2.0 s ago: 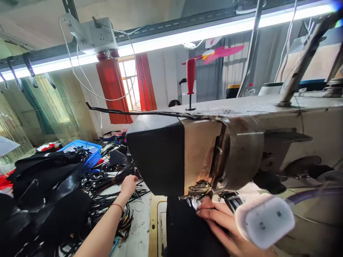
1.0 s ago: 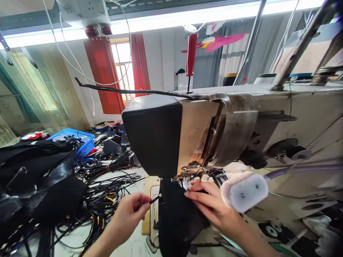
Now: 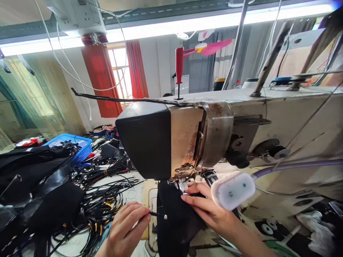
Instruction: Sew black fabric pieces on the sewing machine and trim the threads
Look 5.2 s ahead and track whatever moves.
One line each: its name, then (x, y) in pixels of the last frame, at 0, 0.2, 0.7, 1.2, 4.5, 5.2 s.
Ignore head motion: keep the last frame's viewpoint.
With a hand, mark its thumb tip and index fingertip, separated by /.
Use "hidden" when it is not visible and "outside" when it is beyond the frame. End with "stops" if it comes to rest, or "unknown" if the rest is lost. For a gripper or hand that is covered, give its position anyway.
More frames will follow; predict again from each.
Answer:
black fabric piece: (177, 218) (176, 219) (178, 218) (173, 214) (183, 209) (175, 214)
thin black strap with metal tip: (156, 214) (157, 215) (171, 193) (170, 192) (176, 190) (156, 191)
left hand: (144, 219)/(151, 221) (143, 218)/(151, 221) (168, 192)/(168, 194) (172, 191)/(170, 192) (167, 196)/(178, 194) (161, 216)/(166, 204)
right hand: (193, 201)/(181, 198) (194, 201)/(182, 198) (195, 209)/(184, 207) (186, 213)/(181, 216) (193, 199)/(186, 187) (188, 207)/(178, 207)

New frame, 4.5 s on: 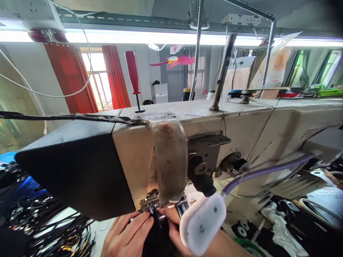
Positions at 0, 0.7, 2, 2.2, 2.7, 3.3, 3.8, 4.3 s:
black fabric piece: (157, 240) (146, 254) outside outside outside (144, 252) (144, 250) (144, 249)
thin black strap with metal tip: (152, 211) (129, 215) stops
thin black strap with metal tip: hidden hidden hidden outside (98, 225) (143, 214) (146, 211) (147, 210)
left hand: (137, 228)/(151, 220) outside/(134, 243) outside outside (90, 237)/(97, 232) (145, 218)/(147, 214) (146, 212)/(148, 208) (146, 212)/(148, 210)
right hand: (169, 222)/(161, 207) (162, 238)/(150, 241) (161, 233)/(157, 226) (159, 232)/(155, 231) (166, 230)/(157, 229) (166, 236)/(156, 235) (168, 237)/(156, 232) (167, 235)/(155, 232)

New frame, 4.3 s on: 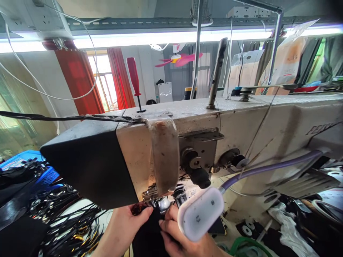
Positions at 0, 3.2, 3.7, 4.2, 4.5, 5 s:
black fabric piece: (149, 238) (152, 241) (151, 247) outside (148, 252) (148, 253)
thin black strap with metal tip: (152, 205) (138, 205) stops
left hand: (151, 206)/(153, 204) (133, 241)/(141, 233) outside outside outside outside
right hand: (170, 227)/(159, 224) (167, 224)/(162, 217) (165, 225)/(161, 216) (158, 227)/(159, 220) (163, 219)/(159, 222) (163, 219)/(159, 222)

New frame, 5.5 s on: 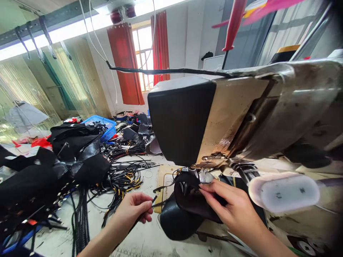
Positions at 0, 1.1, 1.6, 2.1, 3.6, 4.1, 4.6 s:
black fabric piece: (189, 205) (193, 198) (202, 201) (202, 202) (202, 201) (200, 198) (199, 197)
thin black strap with metal tip: (153, 200) (196, 179) (198, 178) (199, 181) stops
left hand: (156, 203)/(152, 203) (192, 176)/(191, 176) (188, 185)/(197, 186) (188, 182)/(197, 184) (187, 181)/(196, 181) (185, 182)/(195, 180) (183, 180)/(194, 180)
right hand: (207, 188)/(202, 192) (212, 195)/(202, 182) (212, 193)/(206, 193) (213, 192)/(207, 194) (212, 195)/(209, 196) (209, 194)/(207, 186) (217, 198)/(212, 184)

